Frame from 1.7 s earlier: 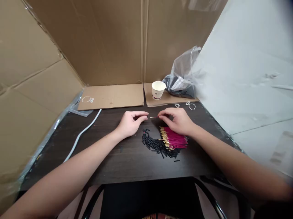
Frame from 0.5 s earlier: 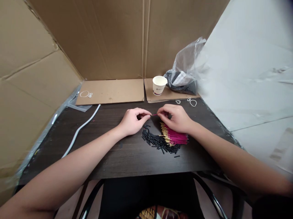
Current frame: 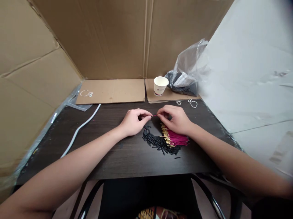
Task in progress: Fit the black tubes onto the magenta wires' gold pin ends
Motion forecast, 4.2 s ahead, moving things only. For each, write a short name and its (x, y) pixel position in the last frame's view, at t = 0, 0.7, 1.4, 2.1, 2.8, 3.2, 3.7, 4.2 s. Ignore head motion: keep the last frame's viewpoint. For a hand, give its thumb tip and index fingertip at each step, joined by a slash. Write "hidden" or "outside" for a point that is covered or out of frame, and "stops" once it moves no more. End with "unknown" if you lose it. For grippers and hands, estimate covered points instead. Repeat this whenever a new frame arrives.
left hand: (150, 117)/(153, 117) (150, 117)/(153, 118) (151, 118)/(153, 117) (150, 118)/(153, 118) (149, 125)/(148, 123) (150, 125)/(148, 125) (146, 124)/(146, 125) (148, 123)/(147, 124)
right hand: (160, 115)/(158, 117) (159, 115)/(158, 118) (158, 116)/(157, 118) (157, 116)/(157, 119) (158, 113)/(158, 115) (171, 124)/(172, 125) (167, 123)/(169, 126) (163, 123)/(165, 126)

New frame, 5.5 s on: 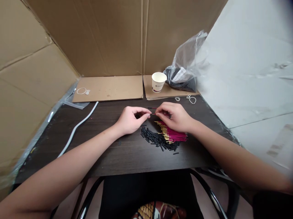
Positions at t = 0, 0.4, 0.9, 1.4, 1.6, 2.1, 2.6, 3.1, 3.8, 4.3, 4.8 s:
magenta wire with gold pin: hidden hidden hidden hidden hidden hidden (161, 123) (159, 122) (156, 113) (156, 112) (155, 114)
short black tube: hidden hidden hidden hidden hidden hidden (144, 120) (148, 112) (149, 114) (150, 113) (151, 115)
left hand: (150, 115)/(152, 114) (150, 116)/(152, 115) (150, 116)/(152, 115) (143, 116)/(146, 112) (144, 118)/(145, 118) (143, 120)/(141, 120) (145, 120)/(142, 122) (149, 113)/(149, 113) (149, 114)/(150, 114) (149, 115)/(151, 114) (150, 116)/(153, 116)
right hand: (158, 114)/(157, 116) (158, 114)/(156, 117) (156, 115)/(155, 117) (159, 111)/(157, 113) (156, 110)/(155, 112) (165, 116)/(166, 117) (166, 120)/(167, 123) (162, 120)/(165, 123) (162, 113)/(160, 115) (162, 113)/(160, 114) (161, 114)/(158, 116)

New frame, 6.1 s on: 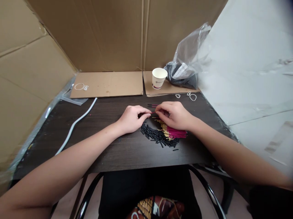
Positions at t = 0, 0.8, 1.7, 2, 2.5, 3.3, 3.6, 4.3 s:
magenta wire with gold pin: (154, 113) (154, 113) (155, 108) (155, 107) (154, 106) (155, 107) (155, 107) hidden
short black tube: (151, 113) (151, 113) (151, 108) (150, 107) (149, 106) (149, 106) (149, 106) hidden
magenta wire with gold pin: hidden hidden hidden hidden (160, 120) (159, 113) (158, 110) (155, 108)
short black tube: hidden hidden hidden hidden (148, 119) (148, 117) (146, 110) (149, 108)
left hand: (150, 115)/(153, 114) (150, 115)/(153, 115) (144, 120)/(143, 119) (145, 121)/(141, 121) (148, 119)/(146, 118) (149, 117)/(147, 119) (146, 109)/(145, 111) (149, 110)/(150, 110)
right hand: (158, 113)/(157, 115) (158, 114)/(156, 115) (156, 108)/(157, 109) (157, 108)/(158, 107) (158, 106)/(159, 107) (162, 112)/(163, 115) (162, 110)/(161, 112) (161, 109)/(159, 111)

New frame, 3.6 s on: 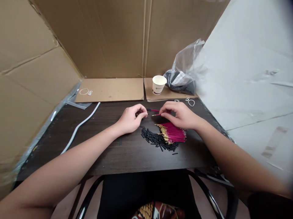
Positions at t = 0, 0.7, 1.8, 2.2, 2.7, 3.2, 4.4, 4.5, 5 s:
left hand: (147, 114)/(146, 116) (150, 114)/(150, 114) (150, 117)/(152, 117) (150, 117)/(152, 117) (150, 118)/(152, 117) (151, 118)/(152, 117) (144, 125)/(142, 125) (145, 125)/(142, 125) (147, 119)/(146, 120)
right hand: (162, 114)/(161, 116) (160, 113)/(159, 116) (158, 116)/(156, 118) (157, 116)/(156, 119) (158, 116)/(156, 118) (157, 116)/(156, 118) (155, 112)/(157, 113) (157, 112)/(160, 111) (169, 123)/(168, 126)

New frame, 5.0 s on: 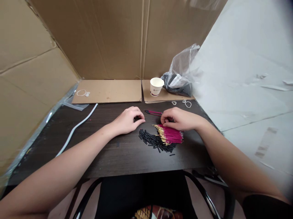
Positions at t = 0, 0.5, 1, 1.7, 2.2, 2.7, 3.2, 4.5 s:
magenta wire with gold pin: (159, 126) (156, 120) (153, 114) (153, 119) (152, 119) (153, 117) stops
short black tube: (144, 120) (146, 116) (147, 114) (149, 119) (149, 119) (149, 116) (148, 115) (146, 115)
left hand: (145, 120)/(143, 122) (146, 116)/(145, 116) (147, 115)/(148, 115) (148, 119)/(150, 120) (149, 120)/(150, 120) (146, 118)/(148, 113) (139, 117)/(142, 114) (140, 118)/(142, 116)
right hand: (167, 124)/(165, 127) (159, 118)/(156, 118) (157, 116)/(157, 118) (156, 119)/(154, 122) (155, 119)/(153, 122) (156, 118)/(154, 120) (156, 116)/(156, 114) (157, 115)/(156, 111)

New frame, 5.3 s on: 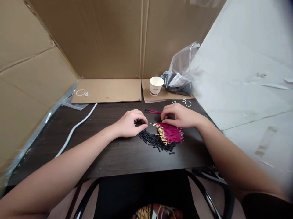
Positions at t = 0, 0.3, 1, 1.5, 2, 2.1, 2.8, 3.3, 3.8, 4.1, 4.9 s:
magenta wire with gold pin: (159, 124) (158, 123) (158, 120) (157, 117) (153, 117) (153, 117) (152, 117) (150, 116) (151, 117) (151, 116) (152, 114)
short black tube: hidden hidden (146, 126) (147, 123) (146, 117) (146, 118) (147, 117) (147, 116) (148, 117) (148, 116) (149, 114)
left hand: (147, 125)/(147, 126) (139, 130)/(144, 131) (146, 128)/(145, 127) (147, 124)/(146, 126) (147, 117)/(146, 119) (147, 117)/(145, 119) (148, 117)/(146, 118) (148, 116)/(147, 118) (148, 116)/(147, 118) (148, 117)/(147, 119) (147, 116)/(147, 112)
right hand: (164, 121)/(163, 122) (162, 120)/(163, 123) (161, 114)/(158, 115) (160, 115)/(158, 118) (158, 116)/(155, 118) (158, 116)/(154, 118) (155, 117)/(152, 119) (155, 118)/(151, 118) (154, 118)/(152, 119) (154, 118)/(152, 119) (155, 116)/(152, 117)

